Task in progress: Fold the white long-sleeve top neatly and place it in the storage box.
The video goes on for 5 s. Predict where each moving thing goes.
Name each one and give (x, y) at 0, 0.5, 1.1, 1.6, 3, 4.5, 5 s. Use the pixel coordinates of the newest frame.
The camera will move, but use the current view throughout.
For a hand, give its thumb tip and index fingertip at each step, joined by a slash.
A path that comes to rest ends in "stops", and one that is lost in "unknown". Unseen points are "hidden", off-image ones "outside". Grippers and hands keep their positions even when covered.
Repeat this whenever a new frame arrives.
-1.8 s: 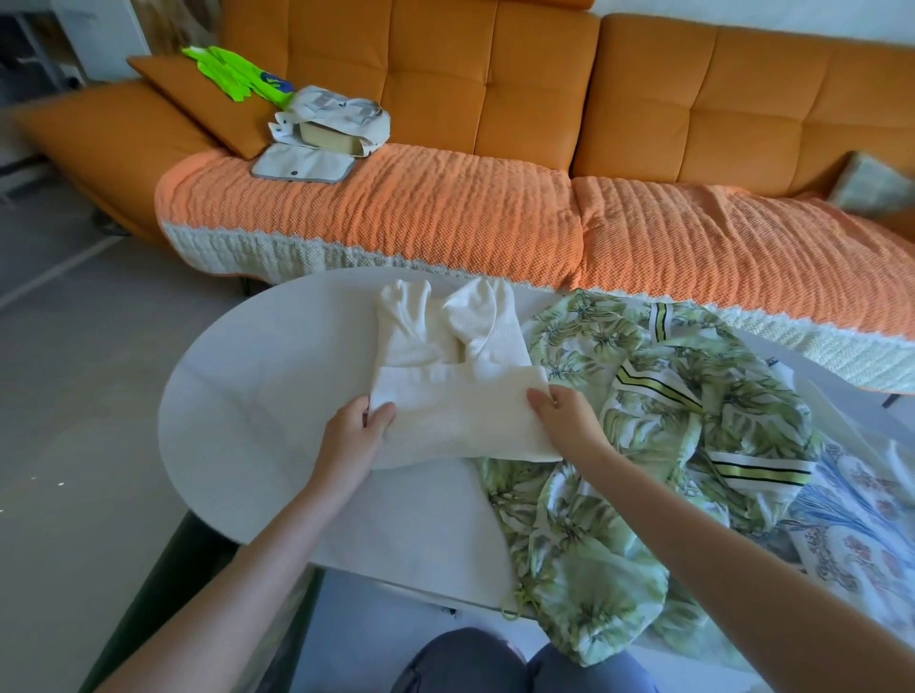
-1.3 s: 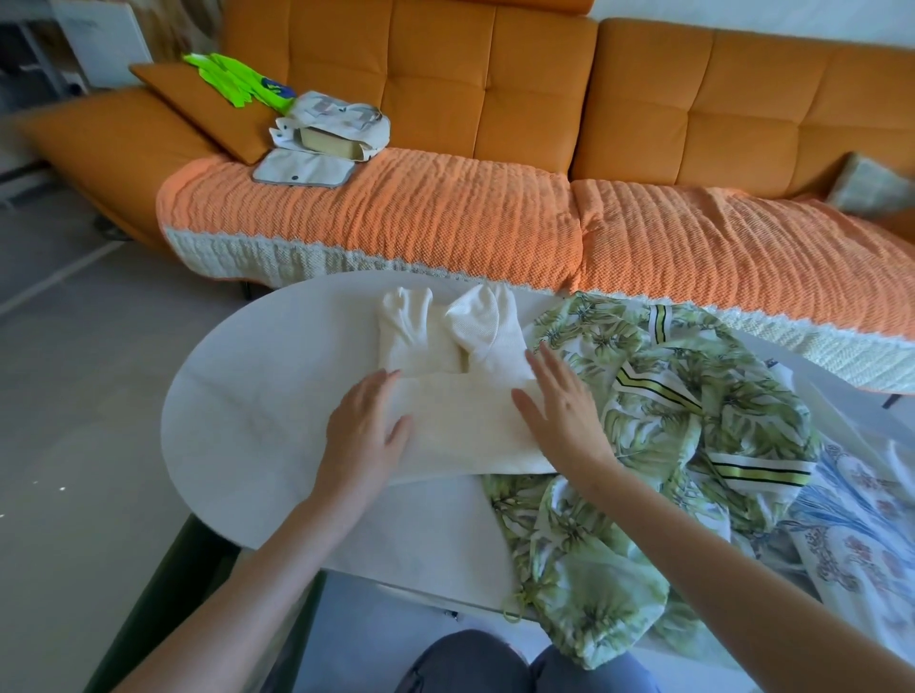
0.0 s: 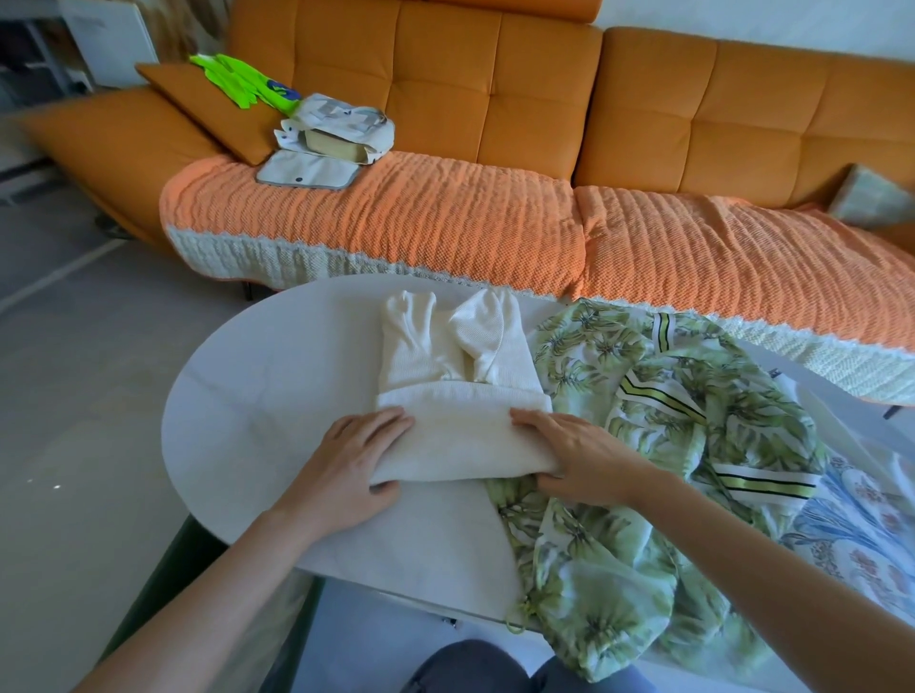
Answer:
white long-sleeve top: (462, 397) (461, 393) (461, 420) (463, 416) (455, 388) stops
left hand: (393, 478)/(408, 420) (396, 466)/(405, 423) (386, 508)/(404, 430) (396, 478)/(405, 415) (364, 366)/(363, 390) (434, 382)/(427, 352) (425, 376)/(421, 353)
right hand: (533, 474)/(512, 416) (539, 457)/(519, 420) (550, 499)/(522, 430) (537, 494)/(516, 421) (508, 338)/(521, 382) (492, 395)/(486, 366) (495, 392)/(487, 364)

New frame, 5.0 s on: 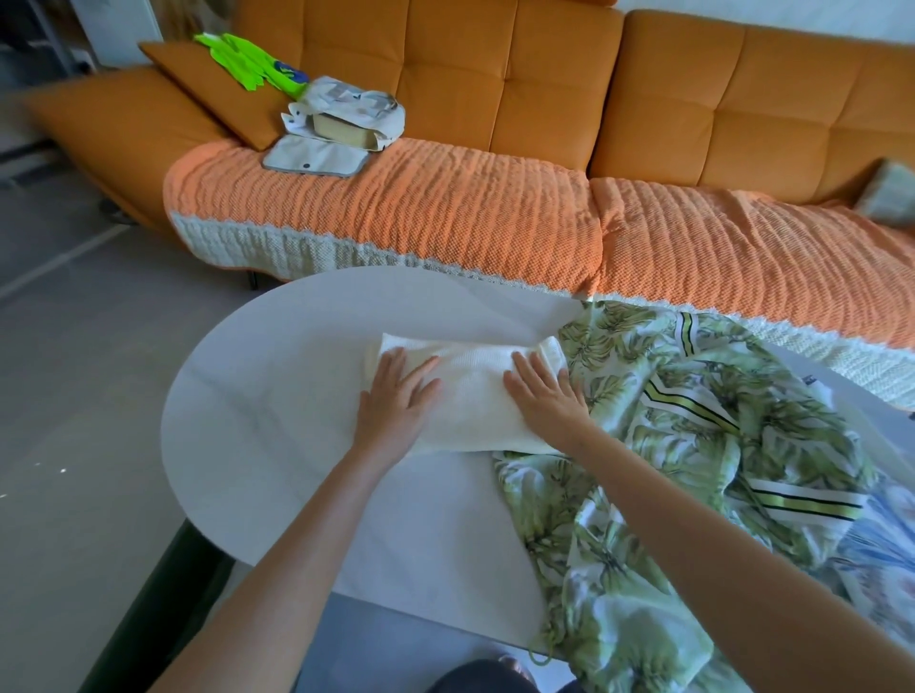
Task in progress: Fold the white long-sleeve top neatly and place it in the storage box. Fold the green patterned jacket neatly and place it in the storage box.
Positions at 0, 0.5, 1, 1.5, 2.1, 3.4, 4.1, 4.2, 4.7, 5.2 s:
white long-sleeve top: (466, 394) (468, 398) (341, 447) (100, 575) (79, 681) (235, 630) (209, 657) stops
left hand: (440, 378)/(435, 352) (407, 380)/(391, 392) (268, 456)/(254, 446) (35, 646)/(30, 622) outside outside/(238, 654) (127, 618)/(138, 593) (109, 601)/(119, 568) (466, 503)/(471, 480) (626, 530)/(603, 482)
right hand: (513, 396)/(504, 365) (525, 386)/(558, 395) (407, 403)/(425, 373) (214, 445)/(191, 392) (170, 539)/(136, 509) (274, 631)/(257, 577) (186, 614)/(196, 572) (168, 627)/(186, 561) (535, 525)/(532, 472) (715, 565)/(664, 509)

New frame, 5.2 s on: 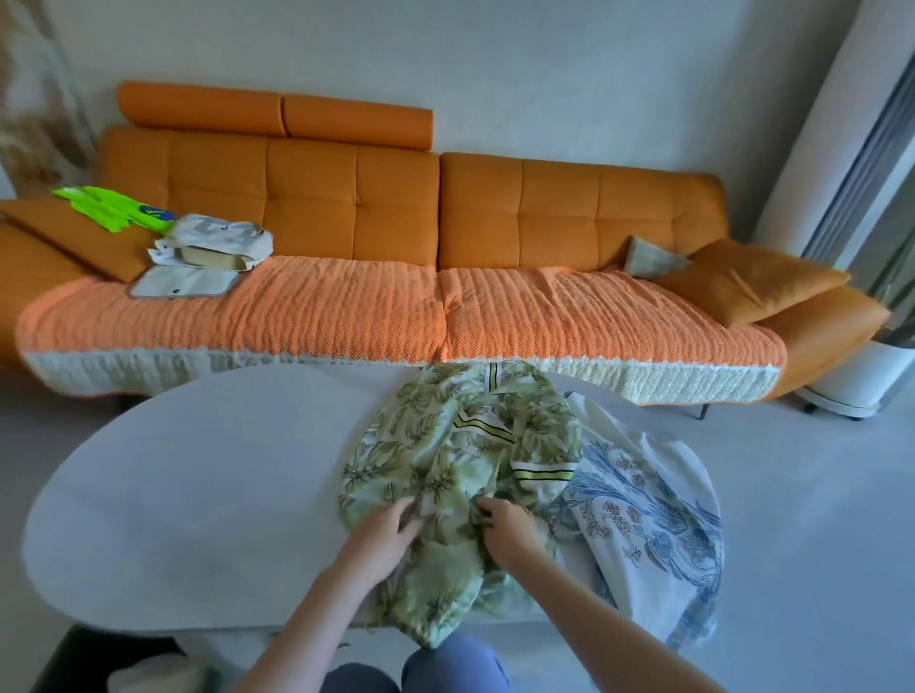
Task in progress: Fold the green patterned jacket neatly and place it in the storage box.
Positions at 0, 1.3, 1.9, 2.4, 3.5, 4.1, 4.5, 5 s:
green leaf-patterned jacket: (457, 474) (371, 476) (363, 475) (353, 465) (352, 456) (346, 431) (348, 439) (333, 439)
left hand: (425, 514)/(416, 489) (250, 434)/(231, 420) (321, 480)/(333, 466) (279, 431)/(306, 404) (334, 458)/(335, 444) (269, 504)/(290, 460) (262, 474)/(261, 448) (236, 441)/(264, 443)
right hand: (500, 527)/(470, 501) (492, 379)/(488, 393) (480, 415)/(470, 400) (425, 498)/(409, 464) (368, 484)/(379, 477) (425, 354)/(422, 363) (420, 371)/(438, 334) (455, 447)/(455, 452)

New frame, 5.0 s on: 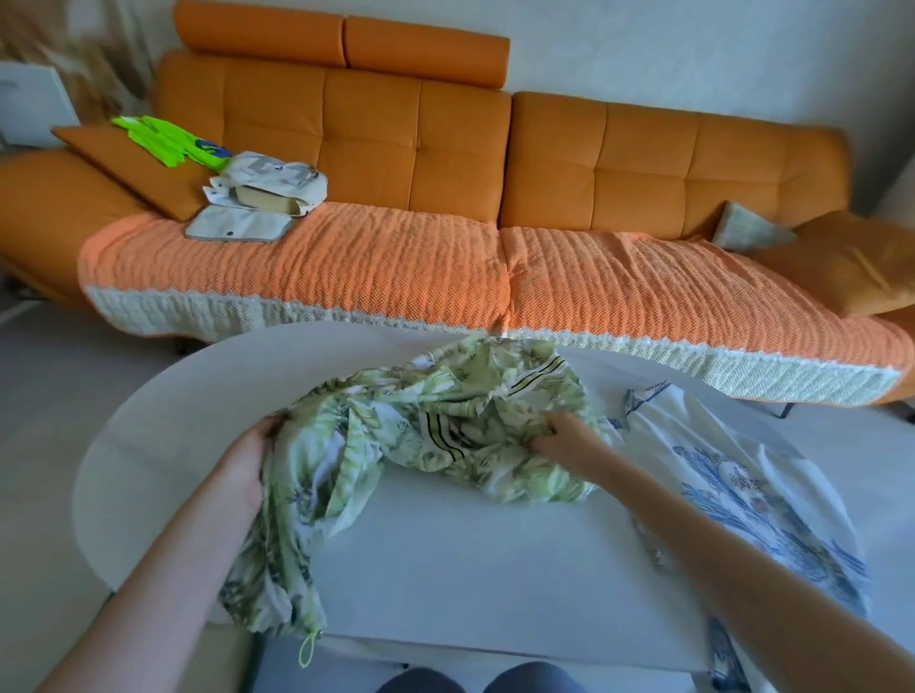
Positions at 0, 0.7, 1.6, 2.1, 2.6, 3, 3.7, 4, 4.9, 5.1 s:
green leaf-patterned jacket: (407, 429) (427, 446) (427, 430) (418, 394) (426, 439) (417, 410) (406, 459) (402, 470) (415, 492) (414, 492)
left hand: (293, 414)/(323, 418) (342, 413)/(339, 398) (326, 445)/(352, 419) (259, 378)/(272, 344) (380, 500)/(354, 458) (306, 414)/(305, 447) (364, 467)/(360, 440) (314, 469)/(322, 427) (374, 406)/(374, 420) (372, 399)/(361, 376)
right hand: (538, 442)/(536, 447) (533, 405)/(549, 384) (483, 504)/(478, 459) (531, 328)/(522, 346) (466, 486)/(467, 489) (509, 398)/(524, 364) (458, 428)/(460, 438) (530, 477)/(544, 473) (613, 432)/(578, 426) (592, 438)/(567, 447)

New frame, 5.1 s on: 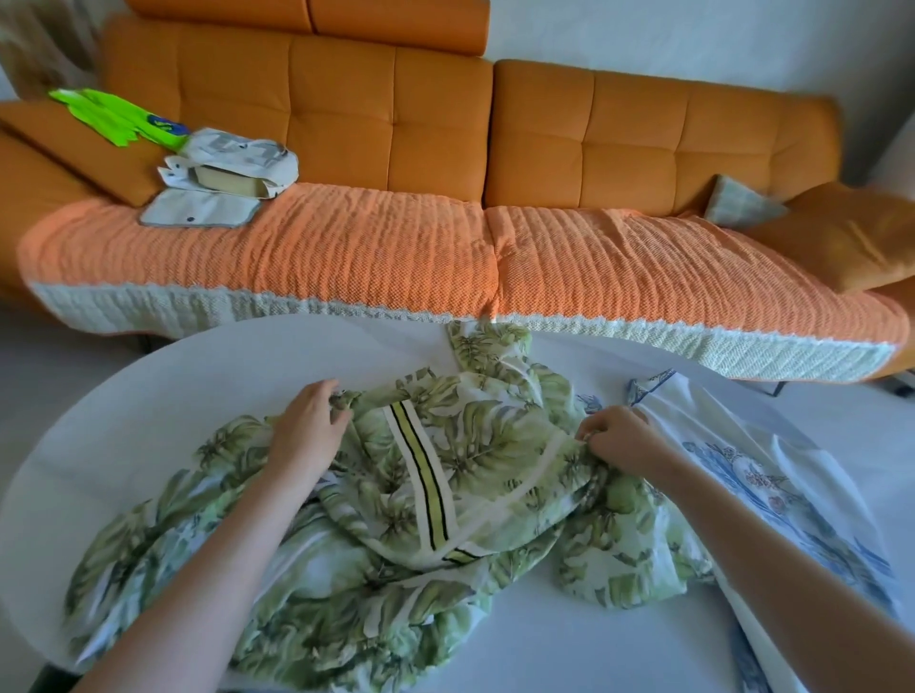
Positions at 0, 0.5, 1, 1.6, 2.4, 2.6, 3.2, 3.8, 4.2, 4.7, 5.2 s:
green leaf-patterned jacket: (400, 507) (409, 516) (396, 476) (383, 495) (370, 496) (352, 495) (333, 502) (324, 505) (337, 505) (330, 506) (371, 509)
left hand: (349, 404)/(336, 377) (408, 409)/(382, 427) (281, 343)/(264, 321) (356, 412)/(321, 395) (356, 430)/(358, 399) (354, 471)/(353, 434) (382, 491)/(368, 480) (304, 450)/(309, 421) (357, 465)/(341, 437) (338, 460)/(327, 438) (307, 483)/(318, 454)
right hand: (598, 439)/(570, 450) (532, 419)/(561, 432) (552, 387)/(552, 357) (534, 486)/(510, 478) (567, 440)/(591, 448) (541, 323)/(534, 339) (533, 428)/(558, 441) (492, 321)/(482, 297) (498, 454)/(506, 470) (449, 451)/(472, 437) (588, 419)/(620, 403)

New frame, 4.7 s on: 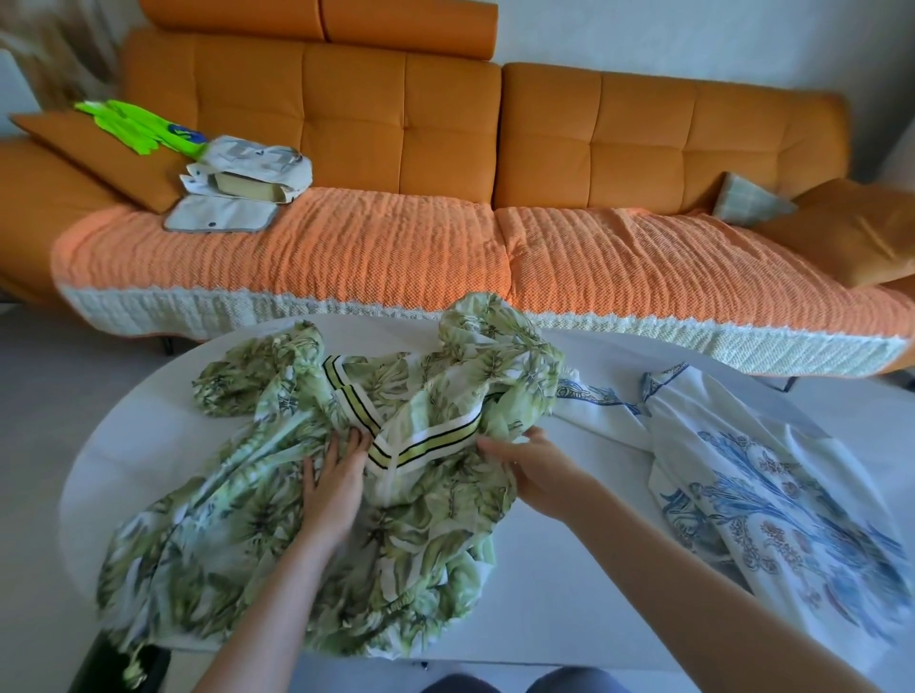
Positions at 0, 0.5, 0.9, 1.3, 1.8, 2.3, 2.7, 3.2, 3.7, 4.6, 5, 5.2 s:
green leaf-patterned jacket: (365, 493) (405, 495) (406, 503) (438, 505) (455, 514) (446, 512) (444, 513) (439, 499) (441, 468) (444, 477) (424, 477) (424, 479)
left hand: (370, 450)/(358, 430) (344, 471)/(352, 444) (335, 510)/(300, 473) (302, 491)/(260, 535) (384, 430)/(383, 398) (354, 432)/(325, 406) (366, 393)/(361, 381) (382, 350)/(375, 358) (330, 344)/(321, 320) (296, 410)/(291, 383) (269, 411)/(233, 410) (342, 382)/(326, 362)
right hand: (477, 440)/(497, 428) (609, 409)/(637, 394) (552, 493)/(551, 493) (603, 479)/(627, 504) (581, 421)/(590, 445) (637, 347)/(642, 345) (603, 339)/(615, 389) (568, 394)/(572, 394) (594, 352)/(611, 334) (527, 385)/(532, 361) (515, 401)/(512, 378) (501, 336)/(513, 358)

